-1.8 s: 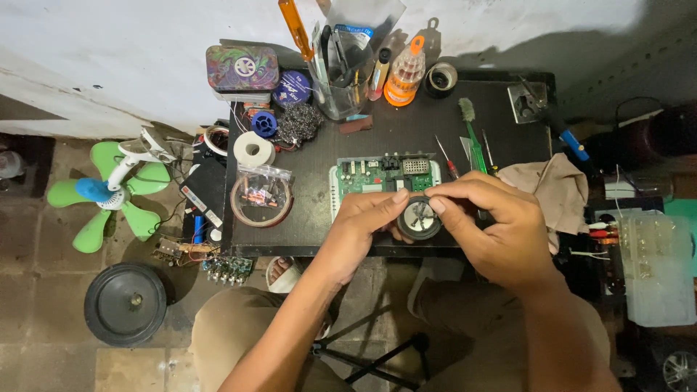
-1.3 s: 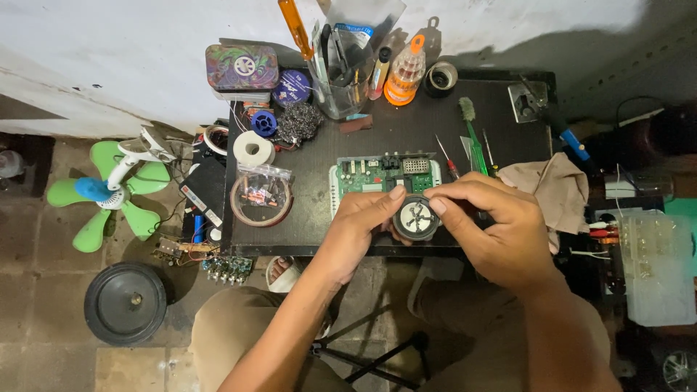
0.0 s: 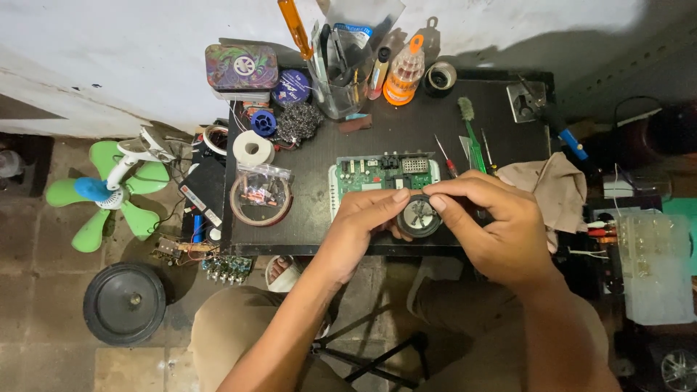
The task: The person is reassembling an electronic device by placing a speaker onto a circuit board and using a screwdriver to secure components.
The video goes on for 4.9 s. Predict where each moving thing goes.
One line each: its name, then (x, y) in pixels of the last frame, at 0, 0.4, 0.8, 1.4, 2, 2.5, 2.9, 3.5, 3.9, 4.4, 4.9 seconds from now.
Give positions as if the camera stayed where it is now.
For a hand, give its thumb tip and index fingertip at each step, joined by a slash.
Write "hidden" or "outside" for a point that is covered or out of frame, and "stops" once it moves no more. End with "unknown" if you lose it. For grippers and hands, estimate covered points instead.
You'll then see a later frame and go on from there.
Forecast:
round black cap holding screws: (418, 216) (417, 215) (417, 212) (412, 200) (414, 196) (410, 193) (378, 174) (364, 171) stops
beige cloth: (550, 192) (550, 192) (550, 192) (550, 192) (550, 192) (550, 192) (550, 192) (550, 192) (550, 192) (550, 192) (526, 182)
left hand: (404, 190)/(421, 203) (401, 188)/(421, 202) (400, 189)/(419, 194) (395, 184)/(407, 174) (397, 186)/(407, 178) (398, 183)/(403, 175) (360, 162)/(374, 157) (345, 161)/(359, 153) stops
right hand: (438, 195)/(423, 191) (437, 198)/(424, 194) (438, 194)/(427, 188) (428, 204)/(415, 197) (418, 204)/(412, 201) (430, 200)/(424, 193) (446, 208)/(439, 208) (432, 209)/(429, 215) (433, 211)/(428, 214) (434, 211)/(430, 207) (524, 179)/(522, 168)

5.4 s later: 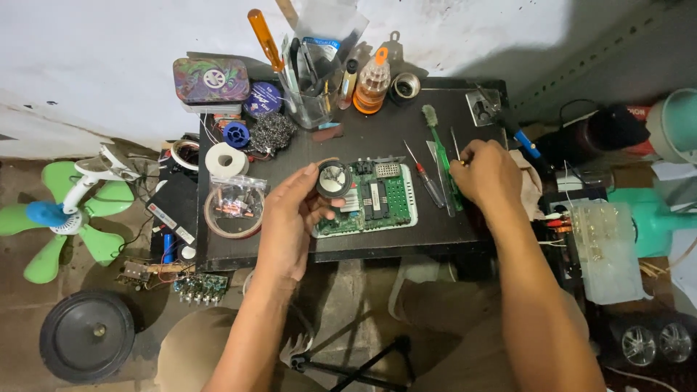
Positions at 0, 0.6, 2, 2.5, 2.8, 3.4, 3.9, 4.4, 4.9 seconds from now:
yellow and black screwdriver: (461, 161) (495, 147) (417, 205) (417, 206) (415, 207) (414, 209) (416, 208) (416, 200) (400, 202)
right hand: (455, 168)/(466, 164) (503, 132)/(507, 126) (427, 209)/(419, 201) (427, 208)/(419, 202) (427, 210)/(419, 204) (425, 212)/(417, 204) (427, 209)/(422, 201) (431, 202)/(429, 191) (420, 203)/(422, 200)

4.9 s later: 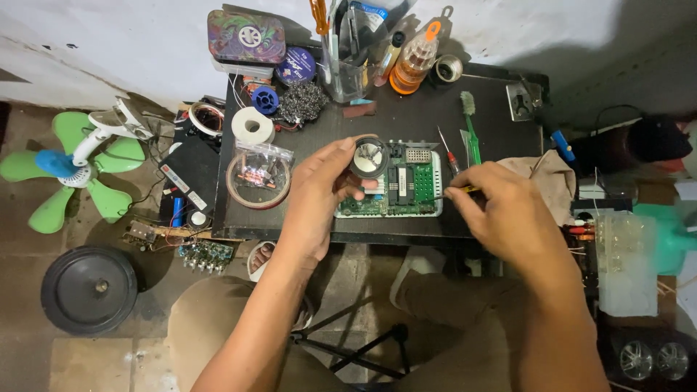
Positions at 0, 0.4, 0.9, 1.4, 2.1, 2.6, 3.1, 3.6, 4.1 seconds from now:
round black cap holding screws: (368, 157) (356, 151) (345, 146) stops
yellow and black screwdriver: (467, 189) (447, 200) (445, 197) (446, 199) (455, 196) (453, 197) (455, 190) (478, 176) (452, 178)
left hand: (347, 148)/(371, 139) (334, 142)/(359, 135) (321, 136)/(346, 132) (325, 135)/(344, 129) (324, 134)/(342, 127) (323, 134)/(341, 126) (323, 133)/(340, 126) (322, 137)/(349, 134) (324, 136)/(343, 131)
right hand: (455, 194)/(457, 191) (442, 208)/(441, 199) (445, 208)/(445, 195) (444, 206)/(445, 205) (448, 203)/(448, 196) (447, 206)/(445, 205) (447, 204)/(449, 189) (472, 188)/(479, 154) (440, 192)/(446, 189)

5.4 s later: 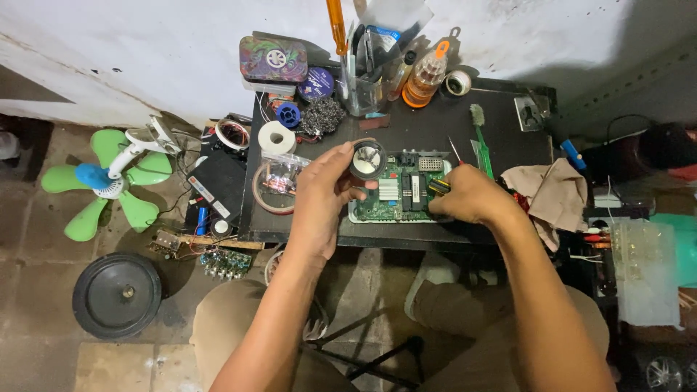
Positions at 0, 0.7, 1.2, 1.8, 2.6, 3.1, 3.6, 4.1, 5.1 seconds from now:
round black cap holding screws: (367, 159) (384, 170) (414, 189) (412, 187) (411, 182) (412, 183) (412, 184) (412, 182) (355, 145)
yellow and black screwdriver: (439, 187) (460, 170) (458, 174) (458, 178) (443, 185) (439, 183) (435, 183) (439, 183) (452, 190)
left hand: (347, 147)/(363, 143) (367, 154)/(384, 152) (401, 175)/(408, 174) (398, 174)/(405, 168) (396, 174)/(404, 166) (399, 176)/(406, 169) (401, 179)/(404, 168) (402, 176)/(407, 168) (339, 145)/(349, 133)
right hand: (437, 206)/(444, 208) (442, 193)/(455, 195) (437, 196)/(448, 202) (438, 195)/(434, 184) (425, 197)/(430, 191) (425, 194)/(429, 183) (422, 195)/(428, 184) (430, 192)/(435, 183) (444, 207)/(445, 210)

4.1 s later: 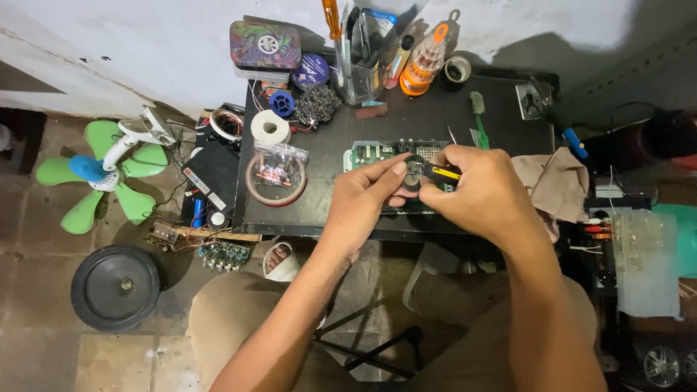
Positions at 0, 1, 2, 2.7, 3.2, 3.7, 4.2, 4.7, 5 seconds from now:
round black cap holding screws: (413, 173) (353, 134) (309, 114) stops
yellow and black screwdriver: (441, 174) (454, 180) (446, 183) (444, 182) (442, 182) (441, 180) (441, 180) (441, 175) (447, 169)
left hand: (403, 167)/(407, 159) (336, 134)/(346, 122) (282, 113)/(299, 108) stops
right hand: (431, 184)/(437, 174) (446, 199)/(447, 202) (443, 200)/(441, 196) (442, 199)/(443, 199) (438, 200)/(442, 200) (441, 199)/(442, 201) (434, 195)/(444, 201) (436, 195)/(440, 197) (438, 189)/(446, 191)

